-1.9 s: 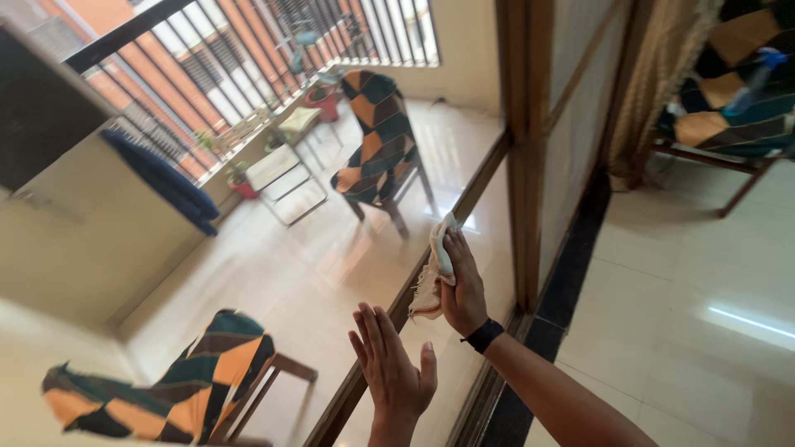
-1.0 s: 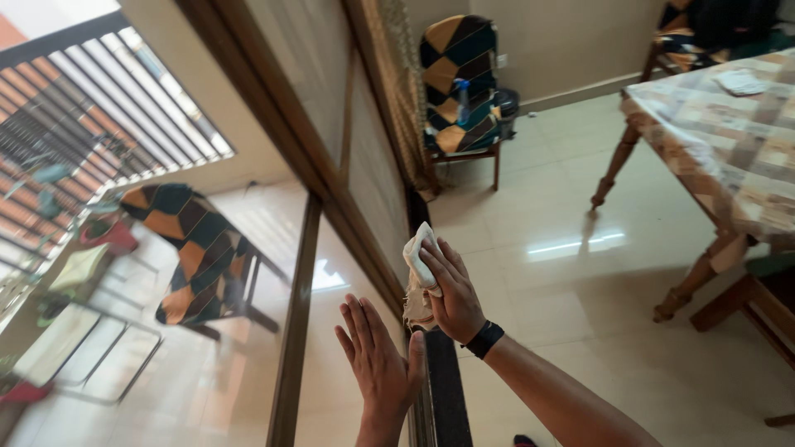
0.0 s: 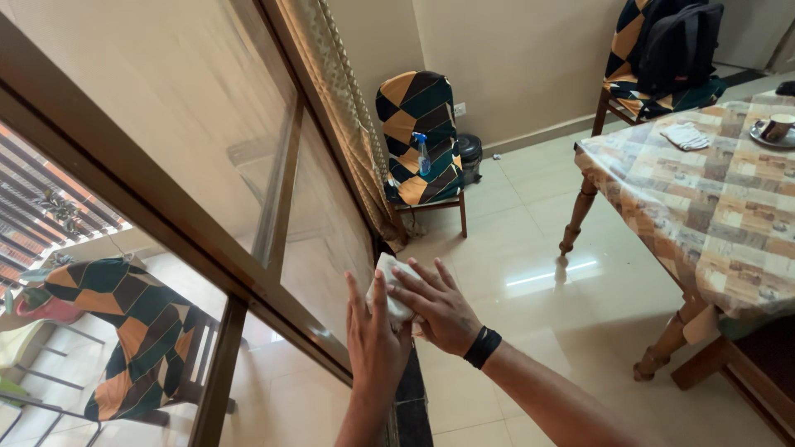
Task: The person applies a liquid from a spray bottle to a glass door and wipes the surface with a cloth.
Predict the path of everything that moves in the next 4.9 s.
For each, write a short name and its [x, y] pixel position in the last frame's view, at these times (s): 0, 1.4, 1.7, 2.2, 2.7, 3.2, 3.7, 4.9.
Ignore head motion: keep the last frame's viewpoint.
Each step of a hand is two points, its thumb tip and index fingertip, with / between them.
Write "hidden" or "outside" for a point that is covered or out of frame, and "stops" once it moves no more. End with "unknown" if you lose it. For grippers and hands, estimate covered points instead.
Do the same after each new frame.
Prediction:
white cloth with orange stripes: [395, 289] [380, 190] [386, 183] [403, 143] [417, 117] [414, 107] [400, 91] [411, 72]
left hand: [406, 319]/[377, 270] [376, 203]/[370, 174] [381, 195]/[375, 165] [397, 152]/[389, 128] [413, 125]/[405, 103] [418, 116]/[401, 95] [397, 99]/[388, 79] [411, 79]/[399, 61]
right hand: [406, 316]/[389, 283] [395, 193]/[380, 175] [403, 187]/[391, 159] [414, 148]/[412, 121] [428, 115]/[424, 96] [423, 103]/[419, 88] [411, 87]/[409, 72] [419, 68]/[416, 57]

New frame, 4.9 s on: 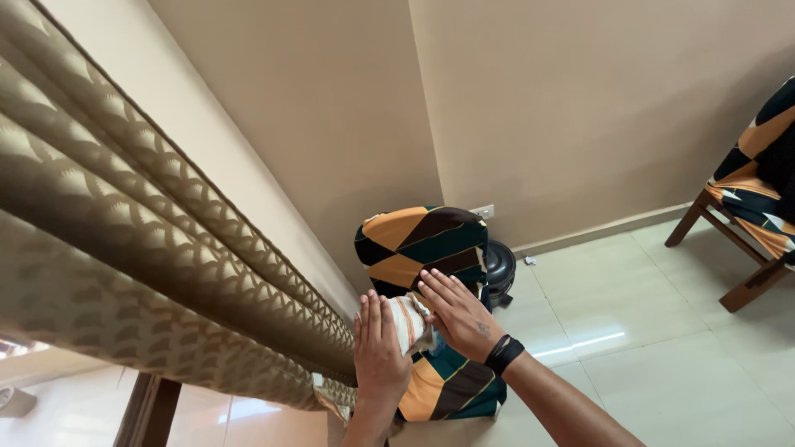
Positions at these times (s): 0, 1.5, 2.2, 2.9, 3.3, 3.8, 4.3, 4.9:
white cloth with orange stripes: [407, 323] [421, 325] [420, 334] [424, 336] [422, 338] [397, 331] [359, 363] outside
clear spray bottle with blue trigger head: [435, 331] [435, 331] [435, 331] [432, 314] [424, 316] [394, 298] [372, 319] outside
left hand: [408, 334]/[381, 295] [418, 327]/[408, 305] [414, 339]/[404, 314] [418, 333]/[410, 312] [424, 333]/[408, 312] [403, 325]/[377, 296] [358, 361]/[327, 318] outside
right hand: [429, 315]/[421, 282] [430, 319]/[425, 298] [427, 315]/[423, 298] [421, 319]/[423, 304] [415, 321]/[415, 308] [389, 311]/[380, 292] [354, 339]/[337, 313] outside

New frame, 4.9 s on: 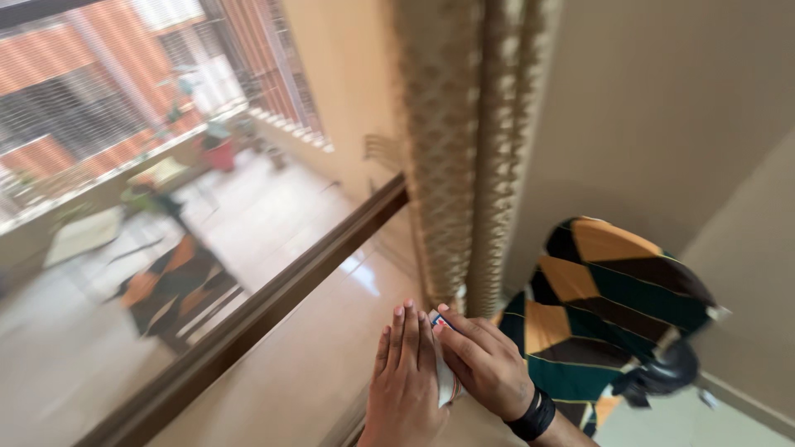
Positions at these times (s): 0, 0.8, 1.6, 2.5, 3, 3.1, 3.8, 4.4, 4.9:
white cloth with orange stripes: [445, 375] outside outside outside hidden hidden hidden outside outside
clear spray bottle with blue trigger head: [443, 332] outside outside outside hidden hidden hidden outside outside
left hand: [442, 377]/[419, 313] outside outside unknown
right hand: [442, 344]/[443, 324] outside outside outside unknown

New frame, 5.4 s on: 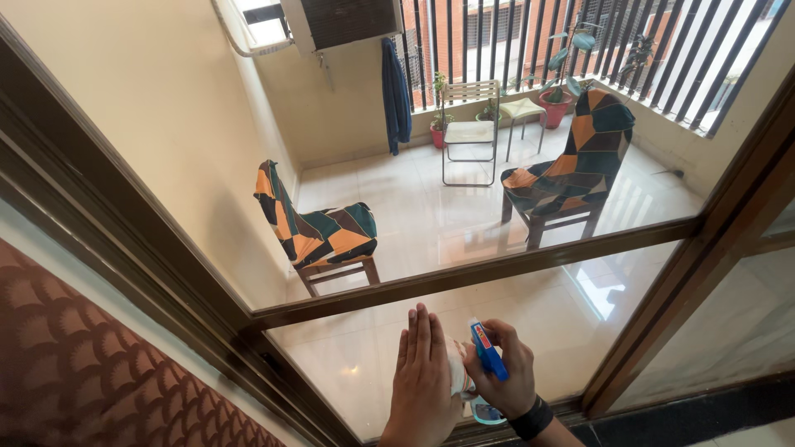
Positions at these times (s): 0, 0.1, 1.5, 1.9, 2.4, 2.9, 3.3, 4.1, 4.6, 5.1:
white cloth with orange stripes: [456, 370] [452, 370] [537, 369] [561, 363] [574, 354] [609, 336] [631, 331] [640, 321] [652, 303] [661, 303]
clear spray bottle with blue trigger head: [488, 375] [482, 375] [563, 379] [600, 376] [643, 372] [661, 360] [677, 360] [679, 344] [708, 323] [722, 320]
left hand: [455, 385]/[429, 317] [447, 383]/[425, 318] [534, 386]/[512, 311] [557, 380]/[532, 305] [562, 367]/[544, 294] [605, 353]/[577, 280] [634, 347]/[601, 278] [647, 339]/[614, 264] [652, 316]/[622, 249] [660, 319]/[628, 252]
right hand: [472, 344]/[487, 322] [467, 345]/[481, 324] [548, 345]/[574, 324] [589, 339]/[615, 318] [633, 330]/[659, 312] [649, 321]/[677, 301] [664, 319]/[691, 299] [673, 304]/[702, 286] [705, 284]/[733, 268] [718, 285]/[746, 267]

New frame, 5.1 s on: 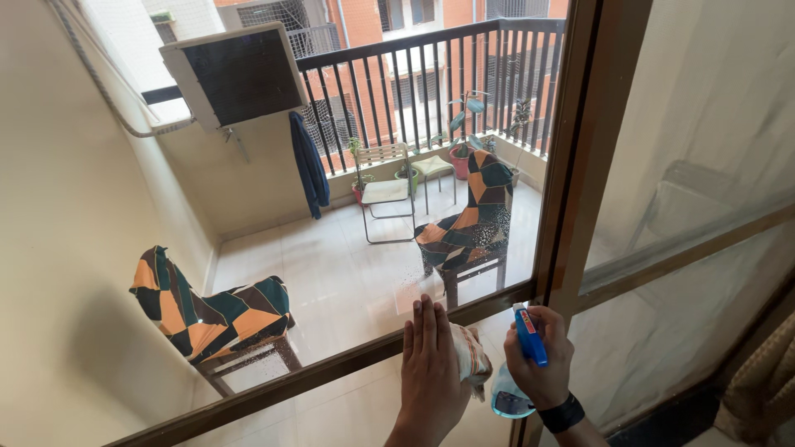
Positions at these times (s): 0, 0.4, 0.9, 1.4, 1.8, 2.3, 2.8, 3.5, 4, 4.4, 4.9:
white cloth with orange stripes: [467, 356] [415, 362] [328, 395] [308, 407] [296, 423] outside outside [331, 420] [396, 402] [441, 397] [522, 408]
clear spray bottle with blue trigger head: [519, 365] [455, 374] [370, 402] [348, 411] [334, 425] outside outside [367, 428] [434, 420] [484, 417] [579, 434]
left hand: [471, 372]/[433, 308] [417, 381]/[378, 319] [327, 407]/[281, 357] [314, 422]/[259, 373] [311, 436]/[247, 386] outside/[213, 423] outside/[209, 434] [340, 435]/[285, 378] [409, 423]/[360, 353] [435, 405]/[408, 340] [512, 415]/[492, 345]
right hand: [513, 329]/[532, 308] [442, 342]/[456, 313] [352, 370]/[361, 340] [329, 382]/[338, 351] [314, 398]/[321, 366] [285, 428]/[289, 393] [281, 437]/[283, 403] [348, 399]/[358, 367] [416, 380]/[431, 356] [468, 377]/[485, 352] [565, 382]/[584, 359]

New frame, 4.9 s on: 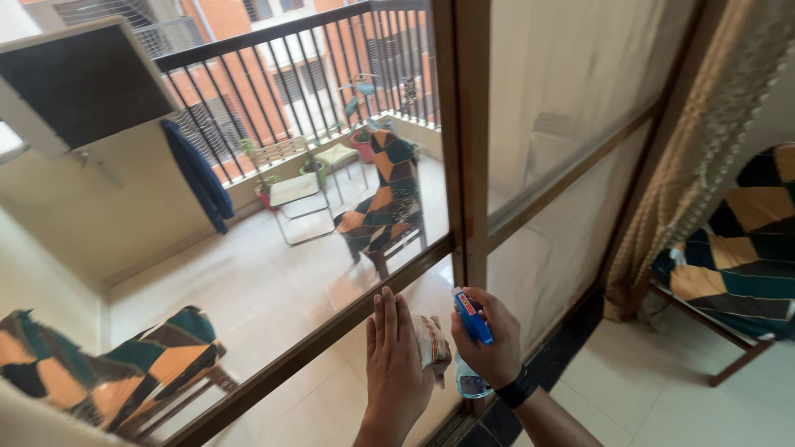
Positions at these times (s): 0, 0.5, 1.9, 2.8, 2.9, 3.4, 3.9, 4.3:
white cloth with orange stripes: [430, 344] [518, 319] [683, 286] [724, 260] [723, 260] [743, 254] outside outside
clear spray bottle with blue trigger head: [472, 348] [564, 321] [728, 303] [764, 285] [766, 282] [786, 276] outside outside
left hand: [424, 353]/[395, 299] [521, 330]/[491, 269] [689, 306]/[667, 232] [713, 266]/[724, 209] [700, 261]/[722, 209] [720, 252]/[745, 203] outside outside
right hand: [456, 311]/[466, 288] [544, 289]/[554, 266] [727, 270]/[741, 254] [777, 255]/outside [783, 253]/outside outside outside outside

